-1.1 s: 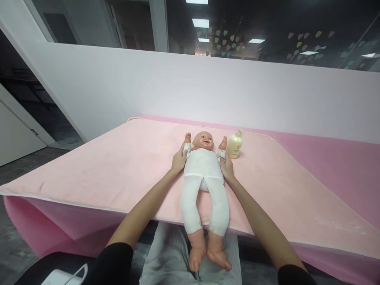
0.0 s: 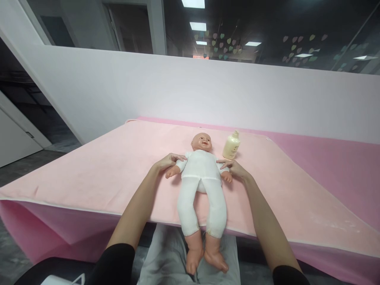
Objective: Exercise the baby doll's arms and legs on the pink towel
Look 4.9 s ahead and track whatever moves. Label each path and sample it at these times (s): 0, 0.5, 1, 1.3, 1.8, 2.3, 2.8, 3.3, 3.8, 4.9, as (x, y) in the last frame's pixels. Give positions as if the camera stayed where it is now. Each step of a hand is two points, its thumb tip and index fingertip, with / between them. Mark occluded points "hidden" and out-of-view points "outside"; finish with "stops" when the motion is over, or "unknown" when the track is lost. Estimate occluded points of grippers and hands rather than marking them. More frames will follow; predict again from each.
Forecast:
left hand: (177, 167)/(182, 163) (184, 154)/(186, 152) (186, 151)/(187, 155) (182, 164)/(187, 157) (184, 157)/(187, 154) (186, 150)/(186, 154) (183, 162)/(179, 160) (187, 155)/(187, 157) (188, 154)/(187, 155) (188, 152)/(182, 160)
right hand: (226, 171)/(221, 170) (222, 164)/(218, 159) (219, 157)/(217, 158) (223, 169)/(221, 167) (220, 161)/(218, 157) (218, 155)/(217, 159) (223, 169)/(221, 165) (217, 156)/(216, 160) stops

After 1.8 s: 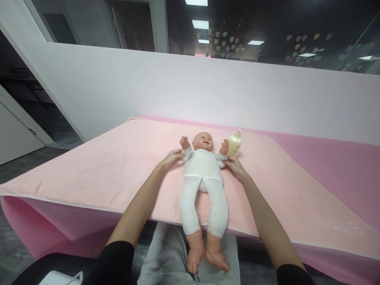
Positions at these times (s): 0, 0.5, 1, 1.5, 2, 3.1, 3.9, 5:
left hand: (186, 156)/(188, 153) (188, 149)/(188, 153) (184, 161)/(181, 159) (189, 154)/(189, 156) (189, 153)/(189, 154) (189, 151)/(184, 159) (185, 163)/(188, 161) (190, 152)/(187, 157)
right hand: (222, 161)/(220, 156) (220, 155)/(219, 159) (224, 169)/(222, 164) (219, 156)/(218, 160) (220, 158)/(219, 158) (217, 156)/(218, 159) (224, 168)/(220, 165) (219, 157)/(219, 159)

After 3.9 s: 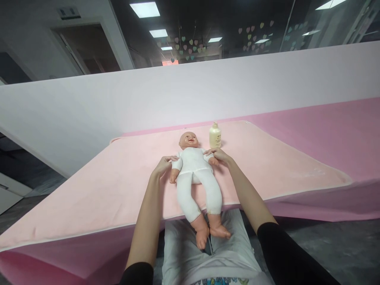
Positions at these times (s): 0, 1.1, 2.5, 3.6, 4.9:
left hand: (175, 165)/(177, 162) (177, 153)/(176, 159) unknown
right hand: (211, 157)/(206, 156) (205, 150)/(206, 151) stops

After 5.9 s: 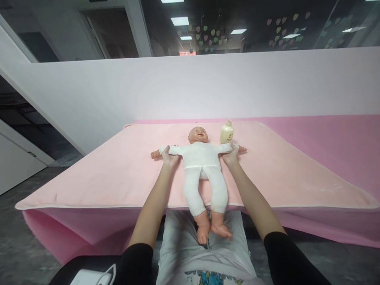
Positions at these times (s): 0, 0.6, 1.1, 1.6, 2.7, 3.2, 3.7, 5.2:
left hand: (170, 145)/(171, 146) (156, 147)/(155, 150) unknown
right hand: (232, 143)/(230, 142) (243, 145)/(242, 147) (248, 145)/(245, 143) (252, 146)/(251, 146) (251, 147)/(250, 145) (250, 148)/(250, 147) (237, 145)/(236, 144) (236, 146)/(238, 146)

